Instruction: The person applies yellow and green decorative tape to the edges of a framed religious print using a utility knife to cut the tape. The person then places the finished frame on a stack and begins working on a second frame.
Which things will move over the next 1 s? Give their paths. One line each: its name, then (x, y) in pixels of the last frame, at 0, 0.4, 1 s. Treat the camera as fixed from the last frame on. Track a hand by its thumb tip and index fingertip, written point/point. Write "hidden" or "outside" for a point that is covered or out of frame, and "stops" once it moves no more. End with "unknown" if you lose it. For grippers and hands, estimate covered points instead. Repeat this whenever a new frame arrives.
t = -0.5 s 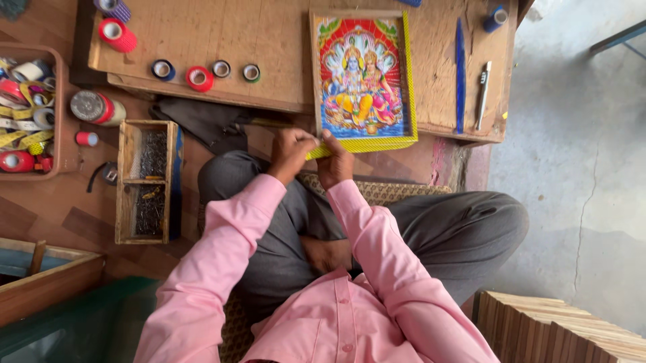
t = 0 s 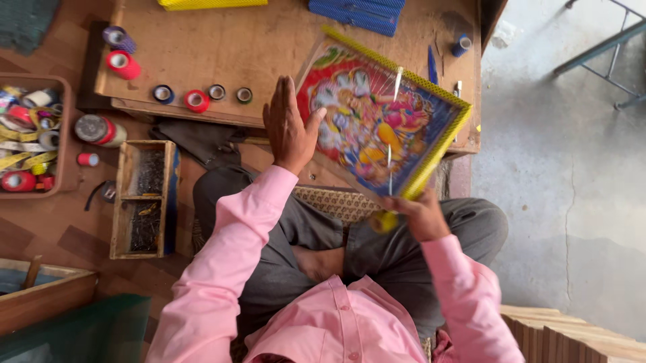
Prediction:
framed religious print: (376, 119) (364, 132) (344, 151)
yellow patterned tape roll: (383, 221) (429, 209) (426, 165)
left hand: (323, 111)/(292, 83) (318, 138)/(281, 120) (328, 171)/(306, 154)
right hand: (388, 202)/(387, 187) (418, 194)/(415, 186) (401, 157)/(392, 147)

